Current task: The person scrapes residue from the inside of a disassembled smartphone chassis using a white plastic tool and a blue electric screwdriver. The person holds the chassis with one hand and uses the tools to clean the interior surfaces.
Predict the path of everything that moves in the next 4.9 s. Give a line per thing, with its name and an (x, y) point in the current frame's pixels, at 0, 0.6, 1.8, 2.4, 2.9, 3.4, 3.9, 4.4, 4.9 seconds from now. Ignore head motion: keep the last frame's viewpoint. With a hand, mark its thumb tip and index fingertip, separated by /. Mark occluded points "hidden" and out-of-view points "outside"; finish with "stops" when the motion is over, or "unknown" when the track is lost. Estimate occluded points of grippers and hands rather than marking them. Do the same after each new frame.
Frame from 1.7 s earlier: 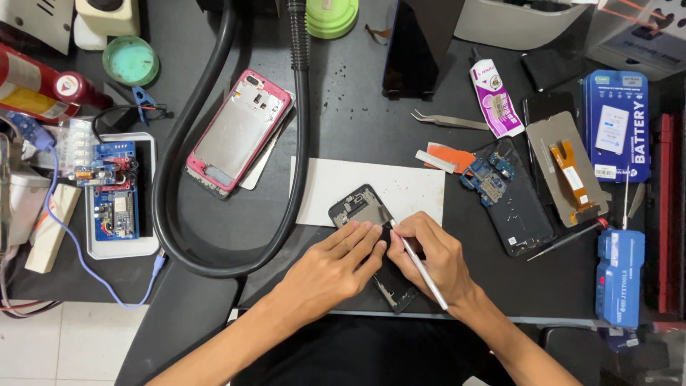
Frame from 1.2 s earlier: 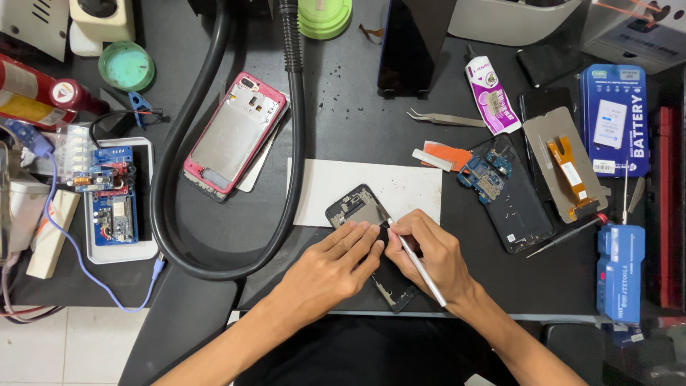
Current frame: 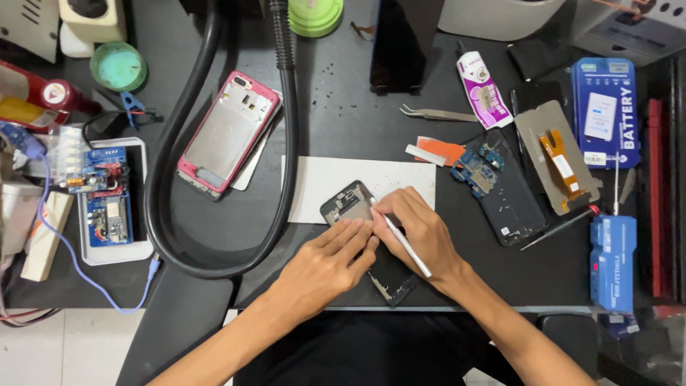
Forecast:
black smartphone chassis: (370, 243) (372, 245) (360, 253) (366, 258) (362, 255) (362, 254) (364, 256) (373, 259) (367, 257)
white pen-shaped scraping tool: (401, 238) (407, 231) (415, 247) (414, 250) (414, 249) (419, 235) (425, 237) (421, 247) (416, 241)
left hand: (353, 264)/(368, 241) (351, 265)/(366, 243) (347, 262)/(374, 226) (358, 264)/(376, 229) (348, 267)/(377, 232) (342, 267)/(375, 232) (353, 267)/(376, 231) (366, 265)/(381, 229) (354, 268)/(379, 233)
right hand: (379, 219)/(384, 213) (378, 213)/(385, 207) (389, 224)/(400, 219) (388, 228)/(401, 224) (387, 229)/(399, 222) (392, 221)/(399, 214) (402, 219)/(410, 213) (396, 227)/(407, 220) (395, 227)/(404, 217)

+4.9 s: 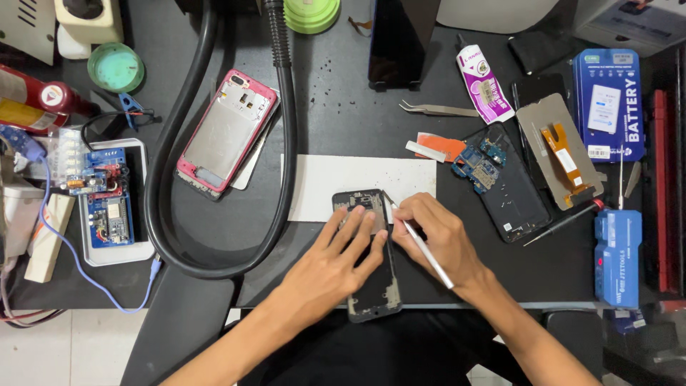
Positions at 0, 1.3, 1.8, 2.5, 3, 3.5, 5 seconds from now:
black smartphone chassis: (367, 255) (378, 258) (373, 260) (364, 258) (389, 264) (391, 270) (406, 319)
white pen-shaped scraping tool: (417, 239) (419, 256) (420, 252) (430, 232) (457, 214) (458, 230) (522, 258)
left hand: (354, 266)/(379, 231) (366, 266)/(384, 229) (358, 266)/(382, 233) (347, 269)/(380, 235) (372, 275)/(413, 247) (372, 284)/(413, 256) (393, 311)/(421, 302)
right hand: (395, 225)/(404, 215) (394, 231)/(402, 220) (392, 231)/(402, 222) (399, 221)/(402, 213) (417, 211)/(416, 198) (434, 223)/(439, 213) (474, 265)/(500, 258)

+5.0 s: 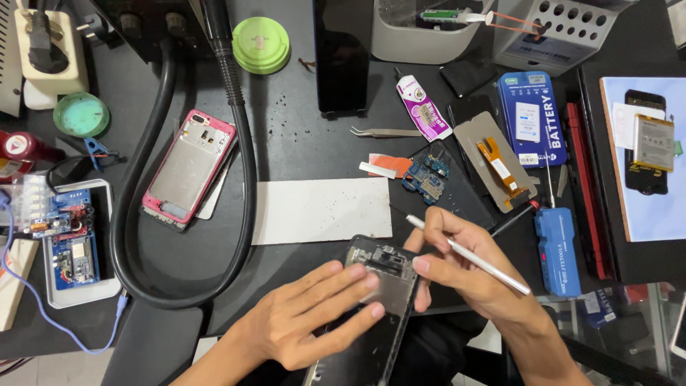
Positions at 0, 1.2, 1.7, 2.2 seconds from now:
black smartphone chassis: (364, 320) (323, 248) (326, 246) hidden
white pen-shaped scraping tool: (461, 251) (411, 253) (403, 271) (401, 270)
left hand: (353, 314)/(374, 300) (334, 276)/(333, 210) (336, 274)/(333, 211) unknown
right hand: (421, 262)/(444, 254) (396, 242)/(401, 222) (383, 257)/(389, 249) (384, 258)/(390, 251)

